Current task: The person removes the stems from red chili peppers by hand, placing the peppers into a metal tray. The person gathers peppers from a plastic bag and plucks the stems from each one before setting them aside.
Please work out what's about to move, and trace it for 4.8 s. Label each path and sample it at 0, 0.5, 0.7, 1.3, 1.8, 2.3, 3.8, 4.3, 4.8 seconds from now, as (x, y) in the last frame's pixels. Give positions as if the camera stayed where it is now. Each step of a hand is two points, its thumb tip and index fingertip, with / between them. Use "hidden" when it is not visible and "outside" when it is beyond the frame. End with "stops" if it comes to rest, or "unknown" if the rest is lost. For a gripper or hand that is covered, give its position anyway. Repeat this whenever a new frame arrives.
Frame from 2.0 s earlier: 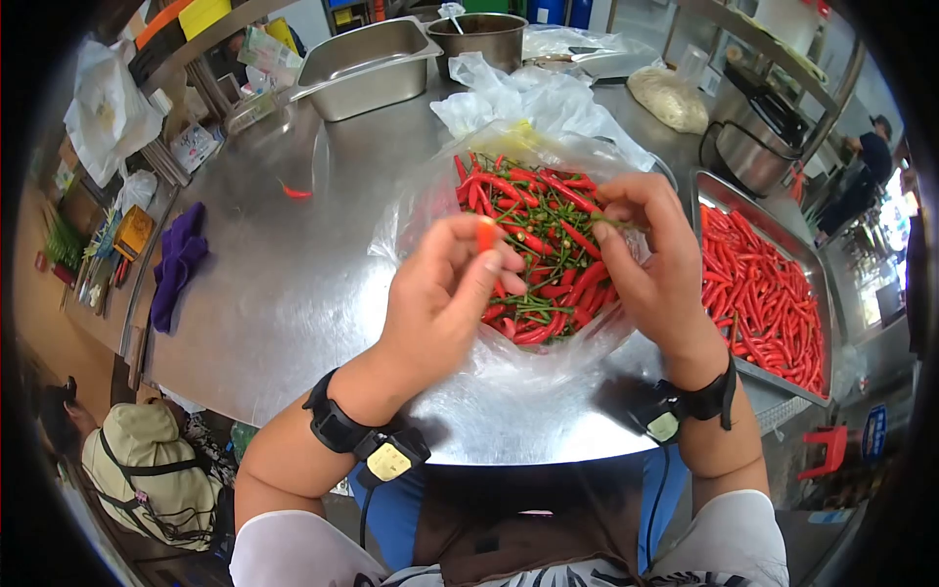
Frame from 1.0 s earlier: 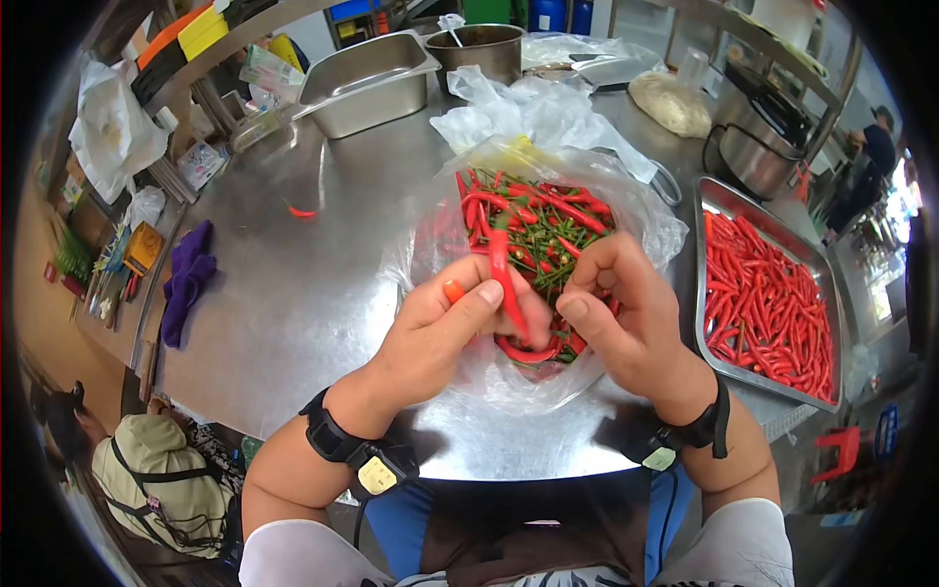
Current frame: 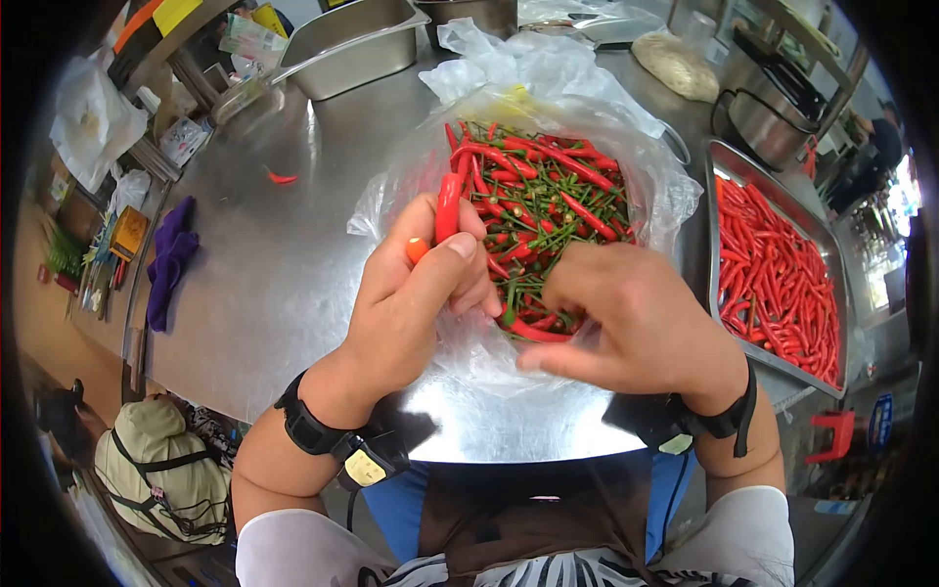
bunch of red chili peppers: (434, 232) (463, 258) (470, 264) (507, 326) (461, 260) (505, 302) (475, 288) (422, 236) (485, 286)
red chili pepper: (448, 208) (475, 244) (477, 254) (516, 323) (465, 250) hidden hidden hidden hidden
red chili pepper: (537, 332) (556, 228) (533, 296) (550, 332) hidden hidden hidden hidden hidden
red chili pepper: hidden hidden hidden hidden (575, 278) (538, 272) hidden hidden hidden
red chili pepper: hidden hidden hidden hidden hidden hidden (531, 268) (457, 216) hidden
left hand: (465, 235)/(481, 228) (507, 258)/(537, 248) (513, 261)/(542, 242) (543, 349)/(552, 362) (498, 258)/(495, 274) (513, 300)/(536, 261) (517, 286)/(525, 257) (454, 223)/(472, 203) (527, 292)/(526, 257)
right hand: (541, 348)/(568, 312) (572, 268)/(601, 255) (512, 314)/(541, 296) (555, 311)/(573, 314) (566, 306)/(579, 280) (580, 276)/(602, 271) (573, 280)/(588, 276) (605, 285)/(607, 274) (563, 292)/(556, 267)

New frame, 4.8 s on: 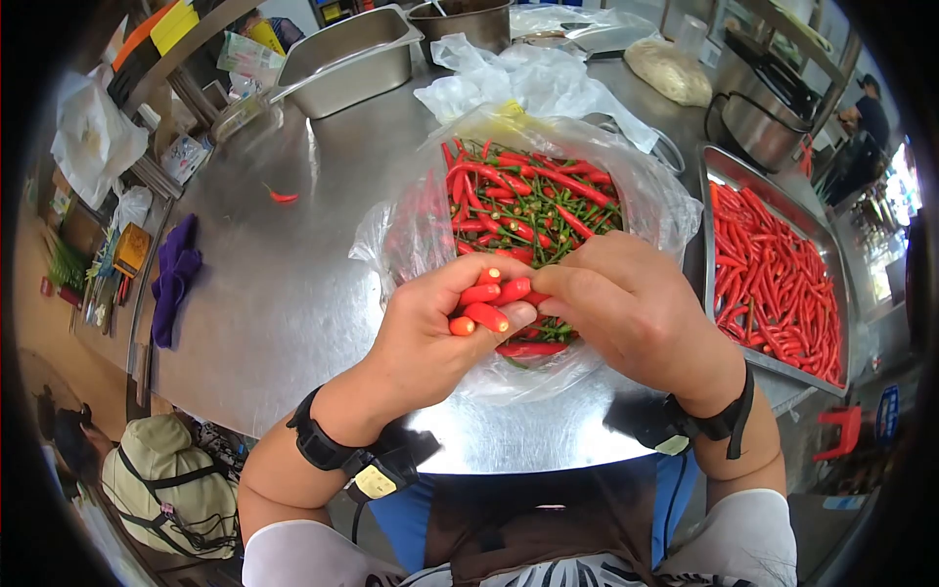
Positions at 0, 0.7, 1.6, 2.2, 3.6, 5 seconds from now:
bunch of red chili peppers: (483, 304) (439, 257) (449, 277) (479, 302) (447, 301) (461, 286)
red chili pepper: hidden (509, 345) (530, 264) (531, 297) hidden hidden
left hand: (523, 308)/(521, 274) (475, 249)/(488, 253) (499, 280)/(509, 254) (526, 309)/(524, 279) (511, 296)/(509, 266) (525, 312)/(508, 268)
right hand: (558, 307)/(550, 284) (548, 376)/(531, 339) (525, 333)/(520, 303) (550, 291)/(573, 295) (543, 303)/(565, 306) (545, 269)/(532, 269)

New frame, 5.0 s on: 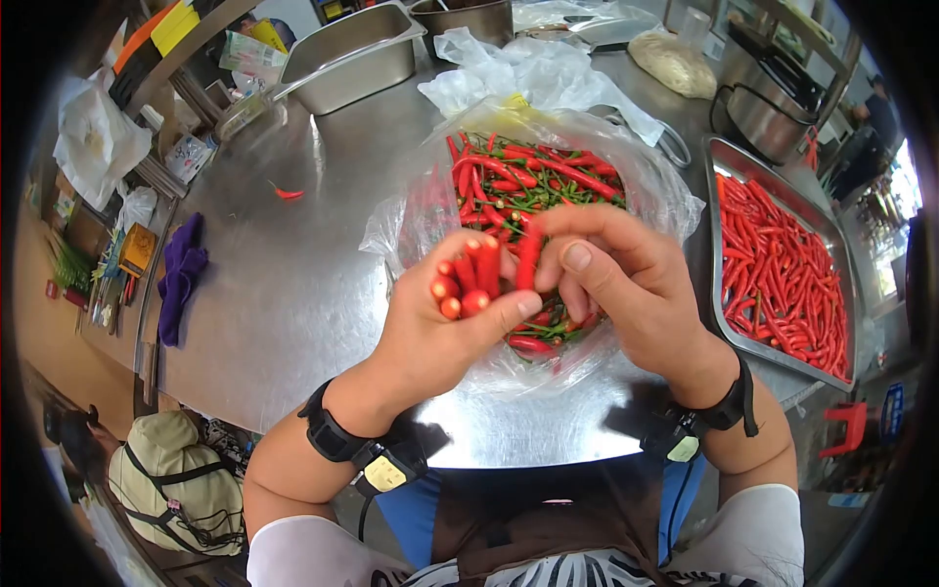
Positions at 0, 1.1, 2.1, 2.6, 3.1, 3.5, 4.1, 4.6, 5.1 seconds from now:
bunch of red chili peppers: (467, 279) (444, 279) (430, 256) (439, 263) (463, 277) (472, 276) (504, 299) (461, 262) (444, 272)
red chili pepper: (527, 260) (474, 253) hidden hidden hidden hidden hidden hidden hidden
red chili pepper: hidden hidden hidden (530, 336) (524, 271) (520, 263) (543, 293) (493, 253) (481, 264)
red chili pepper: hidden hidden hidden hidden hidden hidden (593, 269) (551, 260) (517, 253)
green chili stem: hidden hidden hidden hidden (566, 250) (547, 246) (587, 198) (604, 168) hidden
left hand: (531, 304)/(513, 260) (508, 283)/(491, 262) (491, 266)/(495, 236) (506, 280)/(490, 247) (522, 294)/(500, 255) (528, 297)/(505, 261) (562, 327)/(548, 282) (525, 285)/(523, 259) (518, 295)/(492, 253)
right hand: (551, 260)/(537, 260) (563, 327)/(567, 309) (572, 280)/(551, 253) (551, 331)/(547, 324) (558, 266)/(573, 250) (552, 261)/(575, 262) (612, 202)/(582, 213) (600, 192)/(585, 173) (512, 313)/(526, 299)

